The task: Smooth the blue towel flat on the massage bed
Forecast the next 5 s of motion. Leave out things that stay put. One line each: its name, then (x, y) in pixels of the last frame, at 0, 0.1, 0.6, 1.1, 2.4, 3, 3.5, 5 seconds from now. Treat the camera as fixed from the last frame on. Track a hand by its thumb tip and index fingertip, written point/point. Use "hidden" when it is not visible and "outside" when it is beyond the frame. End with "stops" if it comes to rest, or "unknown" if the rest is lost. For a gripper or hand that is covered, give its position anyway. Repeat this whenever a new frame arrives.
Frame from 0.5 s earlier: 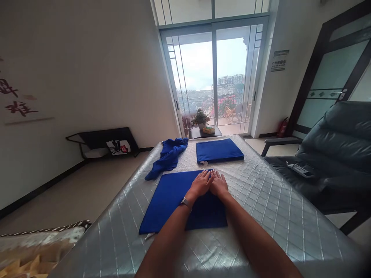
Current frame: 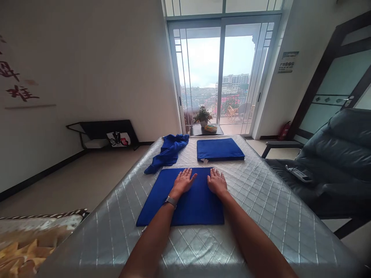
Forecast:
left hand: (195, 175)/(192, 170) (188, 175)/(184, 169) (168, 178)/(162, 173) (168, 179)/(163, 174) (175, 182)/(170, 176) (165, 186)/(159, 180) (164, 185)/(158, 179) (168, 205)/(164, 192)
right hand: (209, 176)/(211, 169) (209, 176)/(212, 169) (209, 176)/(212, 169) (208, 177)/(211, 170) (207, 182)/(211, 174) (207, 182)/(212, 174) (208, 190)/(213, 181) (209, 194)/(213, 183)

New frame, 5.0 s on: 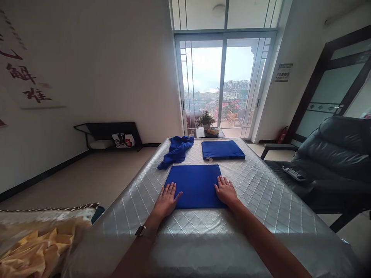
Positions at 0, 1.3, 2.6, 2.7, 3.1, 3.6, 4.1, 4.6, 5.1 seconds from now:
left hand: (181, 195)/(176, 185) (199, 206)/(196, 193) (170, 204)/(166, 195) (170, 204)/(166, 195) (172, 202)/(167, 193) (221, 190)/(218, 182) (192, 189)/(189, 181) (176, 188)/(169, 182) (176, 188)/(170, 182)
right hand: (215, 186)/(218, 178) (220, 201)/(221, 190) (215, 192)/(217, 183) (214, 190)/(217, 181) (215, 190)/(217, 181) (218, 192)/(217, 182) (215, 190)/(218, 181) stops

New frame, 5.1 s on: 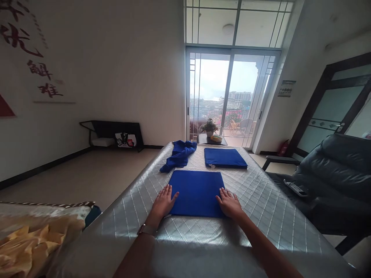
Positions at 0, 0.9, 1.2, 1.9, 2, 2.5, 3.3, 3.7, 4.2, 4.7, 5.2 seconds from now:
left hand: (178, 193)/(171, 186) (194, 194)/(190, 186) (225, 192)/(222, 184) (187, 185)/(183, 179) (182, 184)/(178, 179) (181, 184)/(176, 178) (195, 184)/(189, 177) (220, 185)/(216, 179) (193, 181)/(187, 176) (182, 180)/(175, 176) (181, 180)/(176, 176)
right hand: (217, 197)/(220, 189) (215, 188)/(219, 181) (217, 192)/(218, 183) (217, 188)/(219, 182) (217, 188)/(219, 182) (216, 185)/(219, 179) (215, 182)/(218, 176) (216, 184)/(217, 177) (215, 182)/(218, 177) (215, 183)/(219, 176) (214, 178)/(217, 172)

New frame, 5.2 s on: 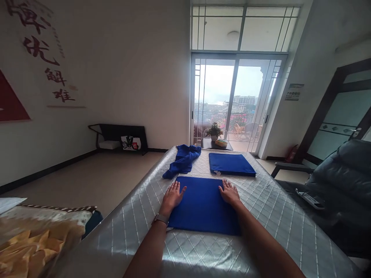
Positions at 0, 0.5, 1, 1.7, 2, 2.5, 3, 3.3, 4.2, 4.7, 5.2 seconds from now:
left hand: (185, 187)/(178, 183) (182, 183)/(179, 180) (223, 186)/(221, 182) (190, 182)/(187, 177) (186, 181)/(182, 176) (186, 181)/(181, 176) (195, 180)/(193, 175) (228, 191)/(225, 183) (187, 188)/(180, 183) (188, 189)/(181, 183) (203, 191)/(198, 184)
right hand: (219, 186)/(223, 180) (220, 187)/(223, 180) (221, 187)/(223, 181) (220, 187)/(223, 180) (220, 187)/(223, 180) (220, 187)/(223, 181) (220, 186)/(223, 180) (222, 190)/(222, 182) (221, 187)/(224, 180) (220, 196)/(224, 189) (220, 196)/(224, 189)

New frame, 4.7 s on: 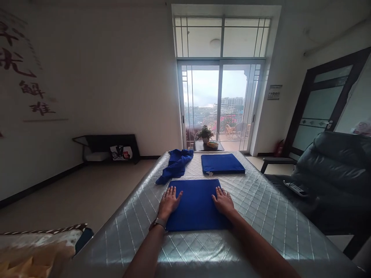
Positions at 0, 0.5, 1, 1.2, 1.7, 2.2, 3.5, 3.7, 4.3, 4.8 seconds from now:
left hand: (182, 192)/(175, 187) (196, 192)/(191, 186) (210, 192)/(206, 186) (195, 192)/(189, 187) (177, 196)/(170, 191) (177, 196)/(170, 190) (176, 206)/(171, 197) (177, 206)/(171, 197) (176, 206)/(171, 197) (222, 219)/(219, 205)

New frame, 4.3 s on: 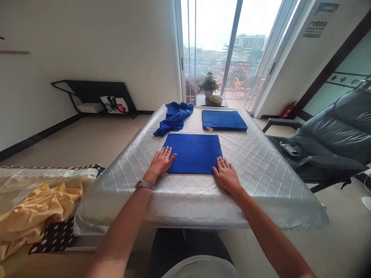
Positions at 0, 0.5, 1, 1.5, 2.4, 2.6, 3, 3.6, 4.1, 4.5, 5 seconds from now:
left hand: (175, 156)/(170, 149) (218, 168)/(216, 157) (195, 168)/(192, 158) (173, 168)/(167, 158) (189, 173)/(193, 164) (217, 179)/(217, 165) (207, 180)/(206, 166) (170, 170)/(168, 161) (169, 170)/(167, 161) (169, 170)/(167, 162) (182, 168)/(182, 158)
right hand: (213, 168)/(217, 159) (215, 169)/(217, 159) (214, 168)/(217, 159) (215, 169)/(217, 159) (218, 172)/(218, 164) (219, 173)/(218, 164) (217, 173)/(218, 164) (217, 173)/(218, 164) (216, 170)/(218, 162) (213, 156)/(217, 149) (213, 157)/(216, 150)

